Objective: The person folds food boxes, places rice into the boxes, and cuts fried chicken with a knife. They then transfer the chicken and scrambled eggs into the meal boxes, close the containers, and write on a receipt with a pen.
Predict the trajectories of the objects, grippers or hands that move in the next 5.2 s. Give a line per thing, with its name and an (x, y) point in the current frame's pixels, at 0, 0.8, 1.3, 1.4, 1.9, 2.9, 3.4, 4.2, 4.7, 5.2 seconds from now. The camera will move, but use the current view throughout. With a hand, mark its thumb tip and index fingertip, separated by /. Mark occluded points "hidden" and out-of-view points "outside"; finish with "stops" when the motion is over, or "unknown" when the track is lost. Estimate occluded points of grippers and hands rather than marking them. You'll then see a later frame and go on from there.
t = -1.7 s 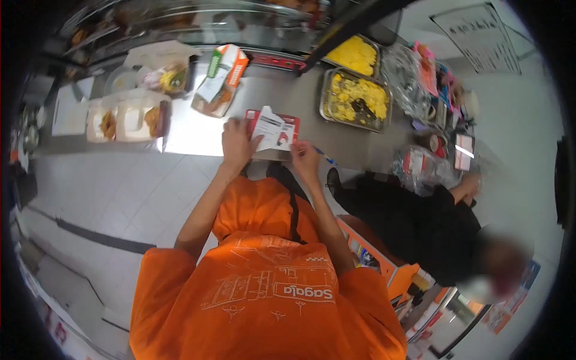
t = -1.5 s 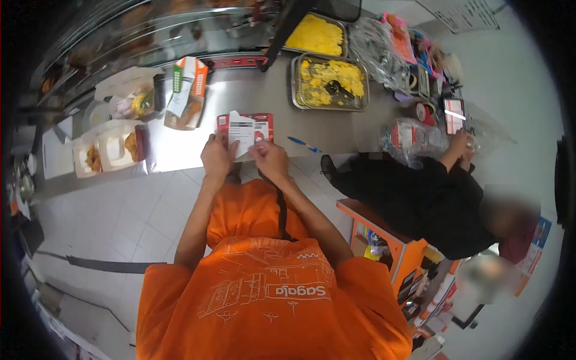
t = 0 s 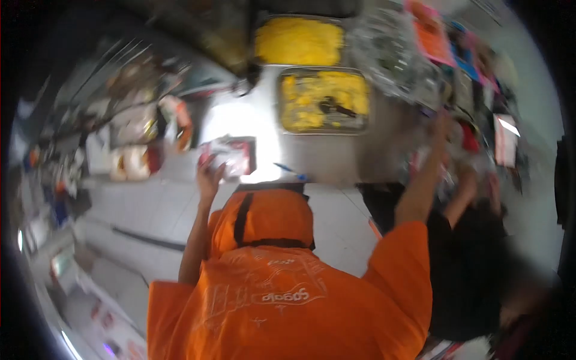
red closed food box: (229, 157) (235, 158) (231, 160) (229, 160) (225, 159) (347, 153) (357, 157) stops
white receipt with red mark: (229, 157) (231, 159) (229, 162) (226, 162) (218, 163) (354, 157) (365, 160) stops
meal box with orange and green lid: (177, 126) (177, 126) (177, 126) (177, 126) (177, 126) (189, 125) (206, 128) stops
white printed receipt: (168, 121) (168, 121) (168, 121) (168, 121) (168, 121) (181, 127) (200, 128) (202, 134) (256, 148) (264, 145)
blue pen: (290, 171) (290, 171) (290, 171) (290, 171) (290, 171) (290, 171) (284, 169) (231, 133) (288, 158) (280, 163)
left hand: (223, 165)/(214, 156) (225, 164)/(224, 141) (222, 164)/(223, 139) (218, 166)/(212, 139) (202, 174)/(189, 151) (177, 134)/(172, 126) (192, 140)/(190, 134) (185, 147)/(186, 135) (246, 157)/(248, 143) (259, 158)/(255, 143)
right hand: (439, 109)/(439, 107) (438, 117)/(440, 123) (291, 143)/(289, 140) (243, 160)/(244, 156) (218, 165)/(220, 155) (350, 173)/(355, 156) (282, 178)/(287, 168) (209, 138)/(217, 139) (271, 153)/(275, 155) (268, 153)/(269, 156)

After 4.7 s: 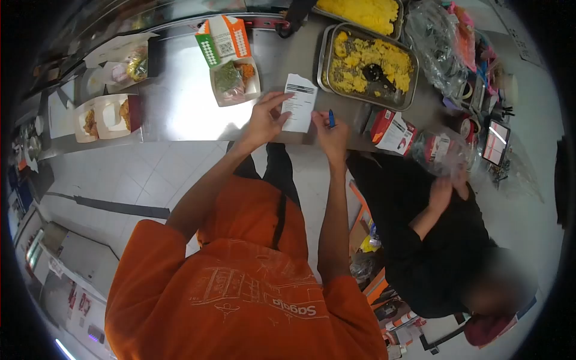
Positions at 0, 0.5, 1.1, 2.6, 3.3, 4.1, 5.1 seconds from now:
blue pen: (331, 120) (317, 124) (313, 129) (308, 133) (308, 124) (306, 133) (311, 119)
right hand: (319, 113)/(319, 115) (310, 111)/(308, 114) (316, 117)/(312, 113) (296, 116)/(299, 117) (294, 110)/(297, 109) (294, 120)/(298, 116) (315, 116)/(312, 104)

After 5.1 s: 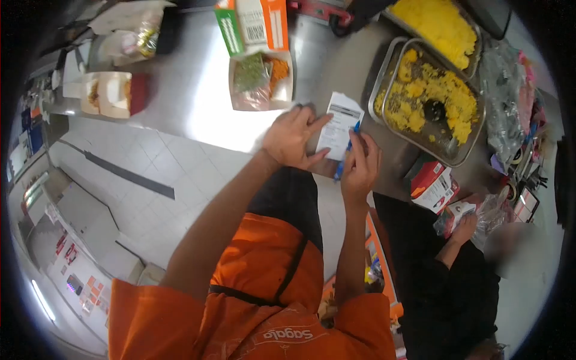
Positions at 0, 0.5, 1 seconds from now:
white printed receipt: (339, 126) (341, 143) (341, 143)
blue pen: (347, 151) (328, 134) hidden
clear bag of dark condiment: (261, 88) (279, 93) (299, 100)
left hand: (324, 151)/(330, 116) (274, 151)/(274, 135) (221, 76)/(231, 74)
right hand: (354, 151)/(354, 135) (262, 93)/(271, 97) (308, 111)/(311, 93)

